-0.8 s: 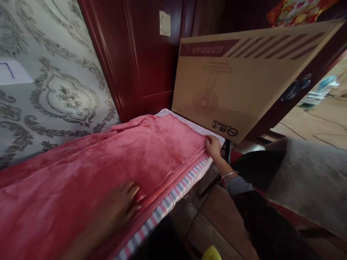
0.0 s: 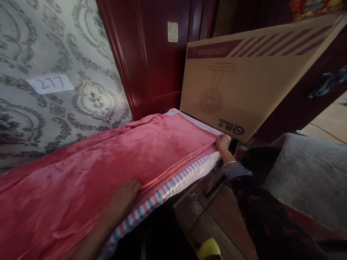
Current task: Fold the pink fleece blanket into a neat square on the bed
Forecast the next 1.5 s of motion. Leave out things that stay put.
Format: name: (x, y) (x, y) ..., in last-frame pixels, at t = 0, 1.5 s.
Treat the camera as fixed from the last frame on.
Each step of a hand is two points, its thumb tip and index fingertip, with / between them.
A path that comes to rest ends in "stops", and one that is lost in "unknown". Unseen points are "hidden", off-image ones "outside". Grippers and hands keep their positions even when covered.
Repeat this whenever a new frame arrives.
pink fleece blanket: (100, 173) (95, 188)
left hand: (131, 189)/(140, 188) (122, 209)/(124, 198)
right hand: (219, 137)/(217, 136) (187, 156)/(185, 148)

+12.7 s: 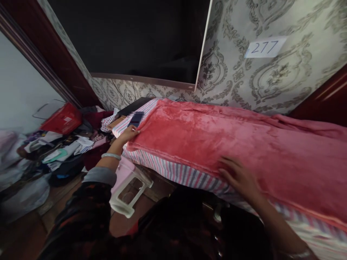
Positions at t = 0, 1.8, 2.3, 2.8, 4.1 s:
pink fleece blanket: (230, 141) (213, 133) (213, 133) (213, 133) (310, 137)
right hand: (223, 168)/(218, 161) (297, 192)/(293, 177) outside outside outside

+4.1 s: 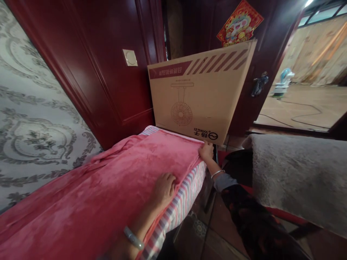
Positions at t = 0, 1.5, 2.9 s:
pink fleece blanket: (100, 199) (94, 203) (150, 188)
left hand: (171, 184)/(175, 184) (178, 202)/(180, 184) (152, 132)/(152, 133)
right hand: (202, 147)/(203, 143) (182, 148)/(187, 143) (183, 150)/(186, 144)

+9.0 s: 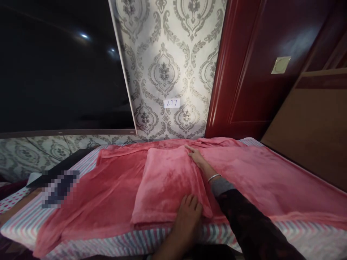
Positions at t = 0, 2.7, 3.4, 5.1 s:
right hand: (186, 155)/(185, 147) (194, 186)/(193, 175) (194, 201)/(192, 190) (184, 158)/(182, 152)

